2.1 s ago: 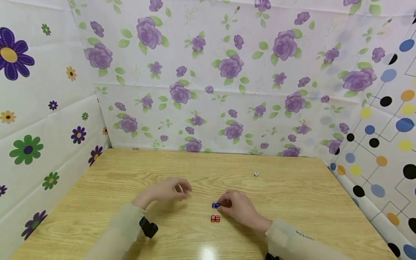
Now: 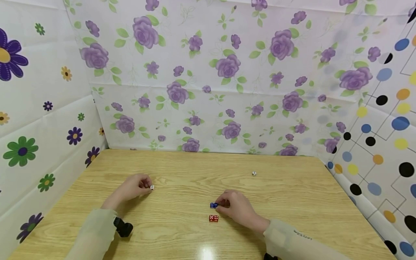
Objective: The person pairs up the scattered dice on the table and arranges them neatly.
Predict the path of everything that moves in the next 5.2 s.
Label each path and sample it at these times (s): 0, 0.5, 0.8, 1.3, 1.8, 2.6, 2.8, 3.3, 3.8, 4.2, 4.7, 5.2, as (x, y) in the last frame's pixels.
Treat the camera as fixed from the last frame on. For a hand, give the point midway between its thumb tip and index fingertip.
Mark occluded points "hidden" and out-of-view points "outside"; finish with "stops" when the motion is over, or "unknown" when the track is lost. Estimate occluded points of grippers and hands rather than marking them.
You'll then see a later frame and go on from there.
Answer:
white die: (152, 187) (159, 187) (162, 188) (176, 187) (193, 188) (208, 191) (210, 193) stops
left hand: (151, 187) (157, 187) (160, 187) (175, 188) (190, 188) (204, 191) (206, 192) stops

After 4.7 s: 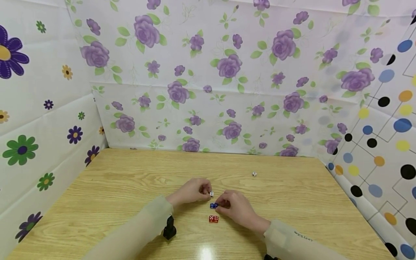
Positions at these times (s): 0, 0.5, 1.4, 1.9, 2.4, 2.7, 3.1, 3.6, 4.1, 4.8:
white die: (255, 174) (255, 174) (255, 174) (255, 174) (254, 174) (254, 174) (254, 174) (236, 183) (223, 191) (217, 194)
right hand: (214, 205) (213, 205) (220, 196) (243, 170) (252, 171) (251, 173) (250, 174) (233, 182) (220, 191) (215, 194)

